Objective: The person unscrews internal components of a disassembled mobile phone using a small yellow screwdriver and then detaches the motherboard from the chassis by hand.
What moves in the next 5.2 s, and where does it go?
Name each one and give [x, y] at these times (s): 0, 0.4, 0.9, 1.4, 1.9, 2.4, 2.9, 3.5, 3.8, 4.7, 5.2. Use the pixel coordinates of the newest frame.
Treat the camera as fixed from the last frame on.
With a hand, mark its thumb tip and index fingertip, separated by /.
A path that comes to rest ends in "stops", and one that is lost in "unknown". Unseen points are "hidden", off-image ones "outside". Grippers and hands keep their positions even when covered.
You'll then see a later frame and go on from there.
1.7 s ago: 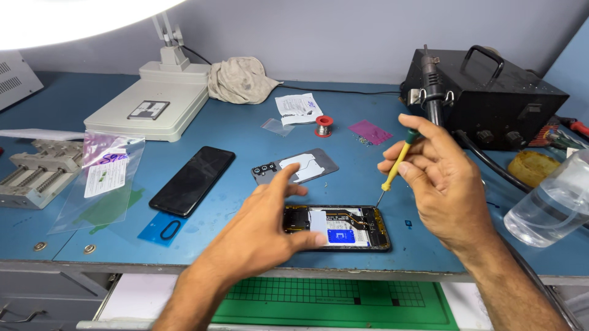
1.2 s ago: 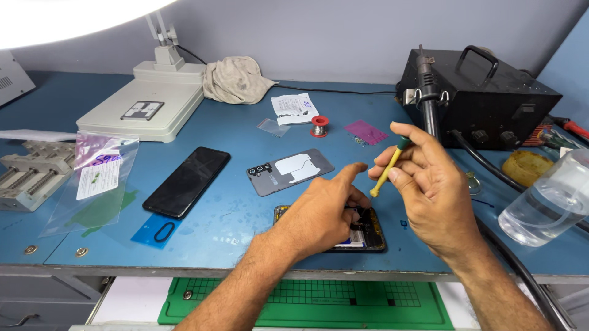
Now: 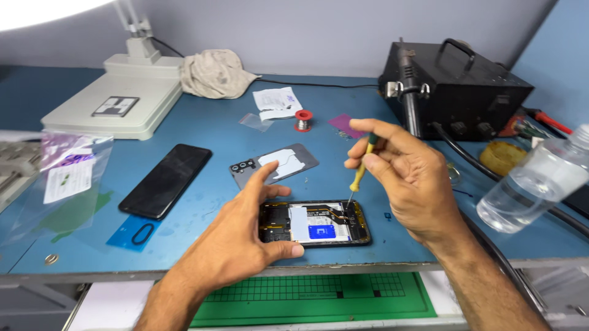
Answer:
small yellow screwdriver with green cap: [362, 168] [363, 168] [359, 168] [359, 165] [363, 165] [386, 172] [381, 179] [378, 174] [377, 174] [381, 174] [384, 172]
right hand: [364, 160]/[352, 129] [354, 161]/[351, 132] [363, 162]/[351, 128] [356, 163]/[351, 126] [350, 172]/[356, 123] [386, 180]/[391, 126] [376, 179]/[378, 141] [384, 170]/[376, 135] [369, 171]/[368, 140] [372, 169]/[374, 135] [380, 174]/[378, 127]

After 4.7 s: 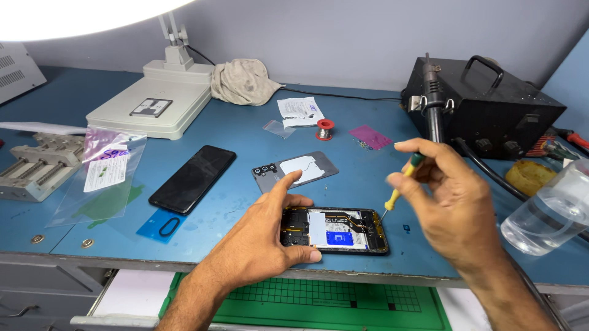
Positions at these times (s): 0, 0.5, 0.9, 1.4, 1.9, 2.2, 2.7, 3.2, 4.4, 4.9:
small yellow screwdriver with green cap: [401, 185] [405, 183] [397, 190] [391, 199] [394, 199] [391, 197] [389, 195] [387, 193] [409, 193] [409, 198]
right hand: [393, 180]/[396, 146] [400, 185]/[400, 138] [399, 196]/[399, 145] [389, 203]/[385, 165] [389, 197]/[381, 161] [398, 194]/[385, 159] [397, 193]/[384, 156] [392, 193]/[383, 153] [414, 195]/[413, 152] [408, 203]/[412, 159]

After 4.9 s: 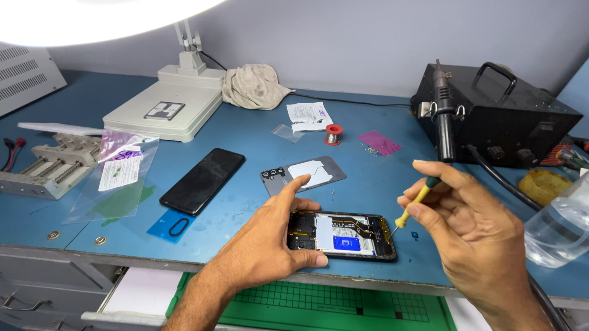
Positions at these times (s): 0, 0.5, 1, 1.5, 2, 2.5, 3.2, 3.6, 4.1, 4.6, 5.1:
right hand: [414, 207]/[419, 164] [421, 203]/[414, 163] [411, 206]/[409, 164] [416, 207]/[412, 164] [416, 207]/[415, 167] [403, 203]/[403, 164] [416, 203]/[412, 159] [419, 198]/[414, 156] [418, 198]/[413, 160] [408, 200]/[410, 152] [413, 219]/[426, 160]

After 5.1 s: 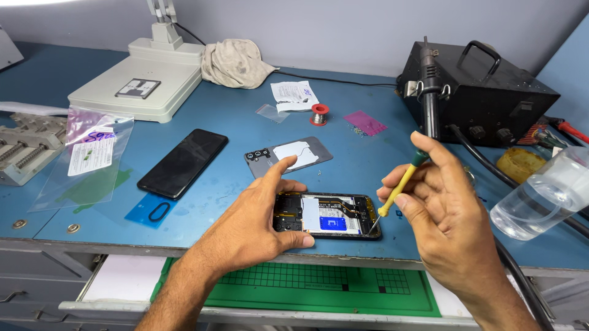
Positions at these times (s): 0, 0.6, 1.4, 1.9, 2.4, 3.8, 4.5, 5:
small yellow screwdriver with green cap: [399, 187] [395, 197] [391, 191] [390, 193] [394, 193] [412, 188] [409, 190] [403, 188]
right hand: [400, 198]/[414, 138] [381, 204]/[395, 158] [377, 197]/[379, 154] [379, 196]/[381, 155] [388, 191]/[388, 152] [414, 191]/[413, 146] [411, 191]/[408, 151] [409, 192]/[403, 151]

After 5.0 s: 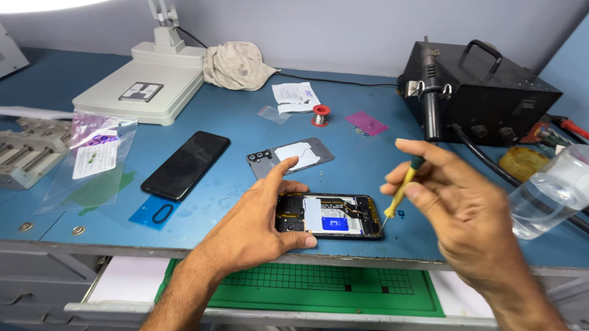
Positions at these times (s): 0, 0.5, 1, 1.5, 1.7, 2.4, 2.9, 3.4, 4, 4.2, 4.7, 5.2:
small yellow screwdriver with green cap: [403, 187] [403, 185] [402, 184] [397, 185] [402, 182] [349, 150] [316, 156] stops
left hand: [314, 247]/[296, 155] [314, 247]/[296, 155] [314, 247]/[296, 153] [316, 248]/[296, 153] [316, 248]/[297, 152] [314, 249]/[291, 149] [311, 249]/[287, 148] [312, 250]/[287, 146] [312, 250]/[281, 144] [312, 249]/[280, 143] [313, 248]/[282, 143] [314, 250]/[284, 140]
right hand: [409, 191]/[403, 150] [411, 184]/[400, 147] [408, 187]/[399, 150] [398, 186]/[391, 146] [407, 186]/[399, 146] [351, 154]/[357, 105] [318, 159]/[313, 116] [303, 167]/[292, 126] [304, 153]/[295, 117] [305, 155]/[299, 123] [306, 156]/[301, 120] [302, 162]/[299, 120]

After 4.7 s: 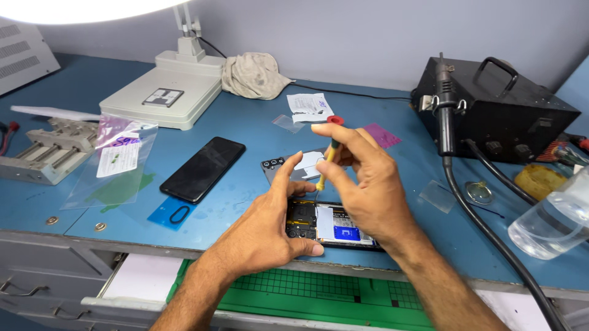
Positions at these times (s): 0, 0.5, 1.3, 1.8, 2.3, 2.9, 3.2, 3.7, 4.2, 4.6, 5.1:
small yellow screwdriver with green cap: [327, 166] [325, 165] [324, 164] [334, 164] [332, 174] [322, 184] [320, 183] [326, 178] stops
right hand: [319, 165]/[315, 130] [315, 171]/[313, 131] [316, 163]/[311, 126] [337, 168]/[337, 120] [336, 178]/[333, 132] [311, 188]/[310, 148] [313, 180]/[305, 143] [321, 174]/[312, 142] [322, 175]/[310, 135] [316, 178]/[312, 143] [324, 183]/[318, 137]

